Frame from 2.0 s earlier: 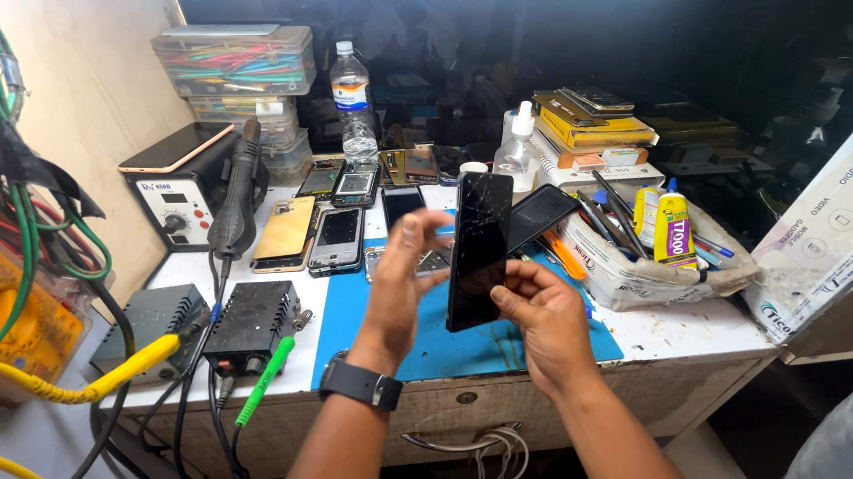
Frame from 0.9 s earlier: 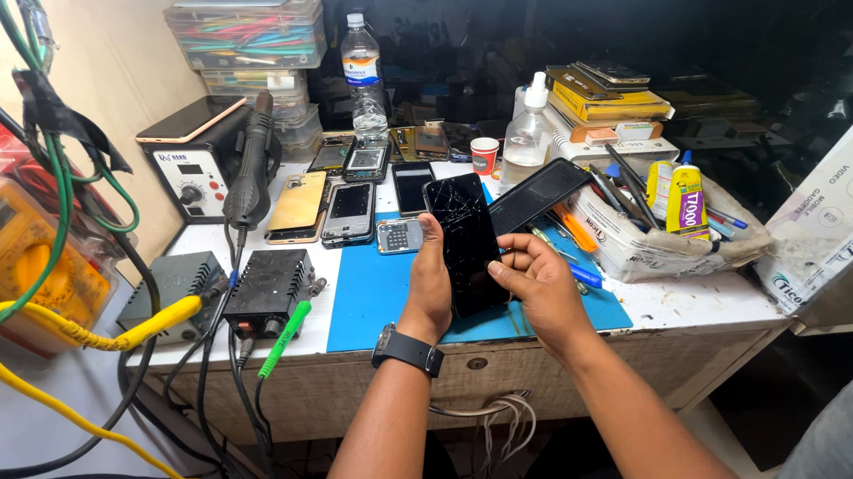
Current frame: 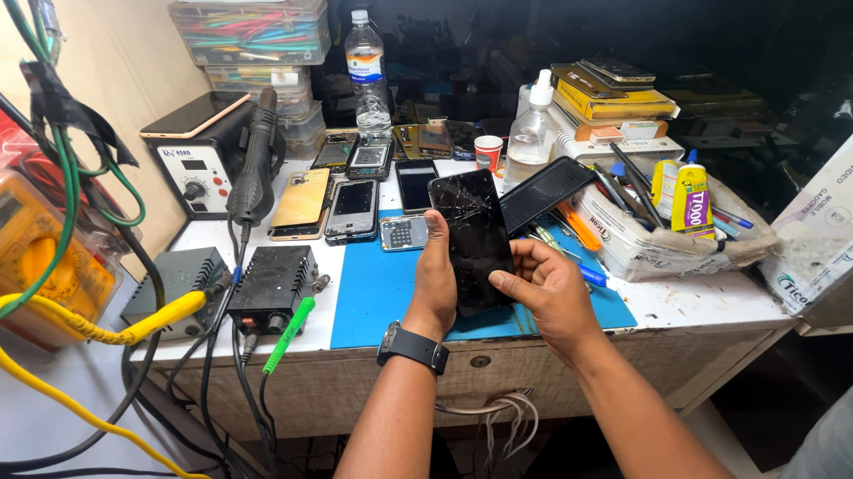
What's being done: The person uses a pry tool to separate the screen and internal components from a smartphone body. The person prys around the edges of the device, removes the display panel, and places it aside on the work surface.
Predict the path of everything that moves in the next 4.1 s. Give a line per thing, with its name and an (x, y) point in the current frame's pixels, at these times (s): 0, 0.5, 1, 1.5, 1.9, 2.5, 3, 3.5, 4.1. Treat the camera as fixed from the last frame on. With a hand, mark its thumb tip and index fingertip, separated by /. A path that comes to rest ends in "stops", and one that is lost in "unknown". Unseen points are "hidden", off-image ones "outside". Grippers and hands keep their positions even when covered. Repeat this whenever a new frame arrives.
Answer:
left hand: (427, 212)/(485, 218) (428, 212)/(483, 213) (432, 212)/(486, 212) (431, 212)/(483, 210) (430, 212)/(484, 216) (426, 215)/(481, 221) (420, 214)/(481, 235) (428, 213)/(483, 219) (420, 212)/(488, 224)
right hand: (493, 277)/(492, 255) (495, 277)/(494, 255) (501, 281)/(502, 255) (508, 290)/(509, 247) (510, 297)/(510, 249) (507, 325)/(492, 254) (476, 366)/(468, 261) (489, 316)/(488, 243) (483, 320)/(499, 223)

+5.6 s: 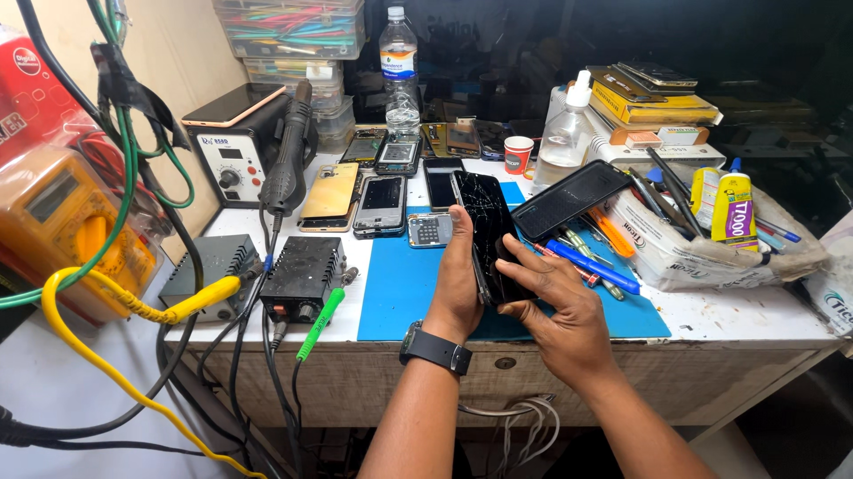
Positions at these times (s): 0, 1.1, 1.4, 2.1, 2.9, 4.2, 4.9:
cracked black display panel: (492, 238) (495, 239) (497, 238) (499, 231) (502, 219) (590, 183) (641, 224)
left hand: (450, 209)/(507, 218) (456, 211)/(505, 222) (458, 212)/(508, 226) (465, 208)/(513, 226) (468, 207)/(515, 239) (461, 207)/(509, 239) (458, 207)/(504, 236)
right hand: (498, 310)/(498, 263) (507, 302)/(504, 260) (512, 300)/(508, 257) (530, 286)/(522, 251) (551, 265)/(540, 239) (662, 167)/(646, 171) (715, 232)/(702, 215)

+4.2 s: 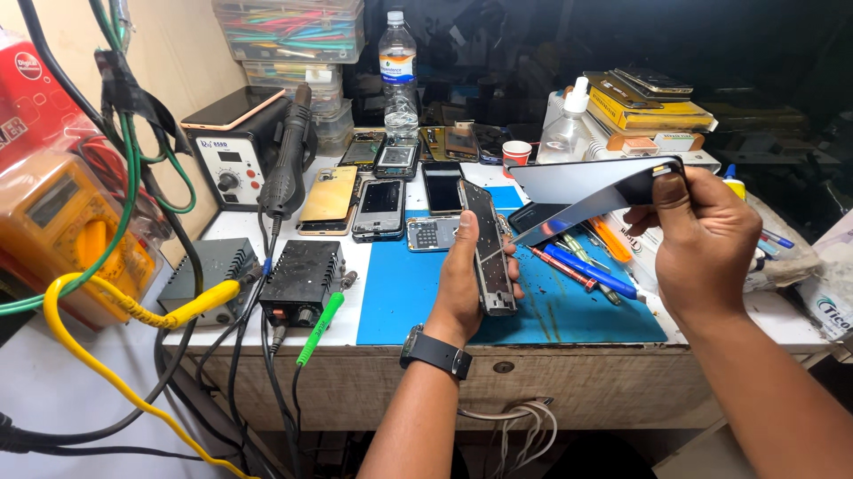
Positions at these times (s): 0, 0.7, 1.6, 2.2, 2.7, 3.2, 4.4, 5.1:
cracked black display panel: (589, 190) (639, 232) (696, 277) (721, 290) (746, 305) (813, 305) (510, 159) (496, 179)
smartphone body with grey frame: (486, 247) (485, 250) (480, 247) (477, 248) (472, 248) (462, 248) stops
left hand: (461, 213)/(508, 245) (458, 213)/(503, 242) (451, 214)/(502, 246) (449, 214)/(499, 245) (444, 217)/(493, 242) (426, 217)/(481, 241) stops
right hand: (661, 176)/(644, 179) (712, 241)/(700, 224) (781, 294)/(758, 275) (821, 312)/(777, 298) (850, 336)/(802, 329) outside (514, 186)/(522, 157) (516, 207)/(508, 187)

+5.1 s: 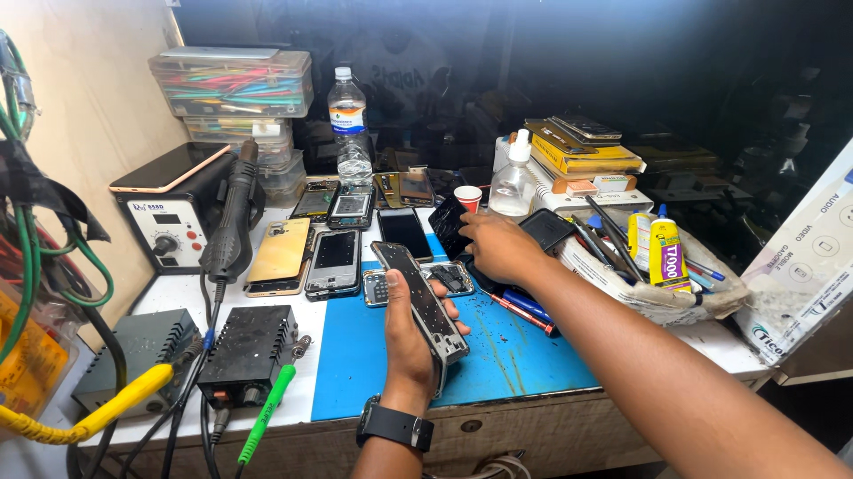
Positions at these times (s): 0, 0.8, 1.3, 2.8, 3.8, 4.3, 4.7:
right hand: (471, 250)/(462, 231) (447, 343)/(449, 342) (480, 345)/(479, 359) (528, 325)/(530, 327) (525, 328)/(536, 325) (530, 322)/(538, 314) (525, 327)/(530, 323)

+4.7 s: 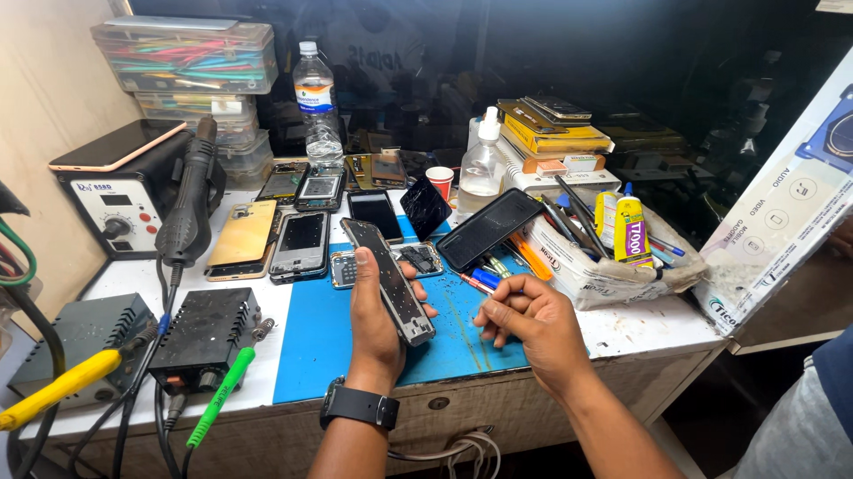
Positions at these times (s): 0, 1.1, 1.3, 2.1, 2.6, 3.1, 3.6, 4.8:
right hand: (489, 306)/(494, 301) (486, 329)/(495, 305) (484, 324)/(485, 309) (483, 314)/(481, 313) (488, 305)/(475, 300) (488, 310)/(483, 300) (491, 304)/(496, 313) (490, 303)/(483, 303)

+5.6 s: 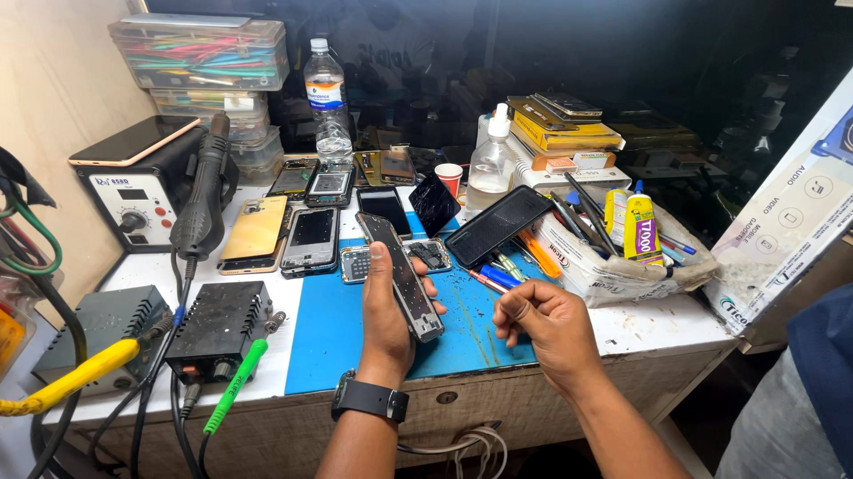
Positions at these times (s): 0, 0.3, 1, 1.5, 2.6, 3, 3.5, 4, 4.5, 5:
smartphone body with grey frame: (401, 277) (401, 277) (402, 277) (401, 278) (399, 276) (402, 278) (411, 276) (416, 277) (354, 286) (396, 308)
right hand: (506, 297)/(503, 310) (504, 299)/(501, 311) (503, 304)/(493, 285) (511, 302)/(518, 311) (516, 289)/(503, 269) (564, 281)/(616, 215) (469, 284)/(460, 273) (458, 313)/(452, 288) (427, 331)/(428, 324) (438, 317)/(442, 311)

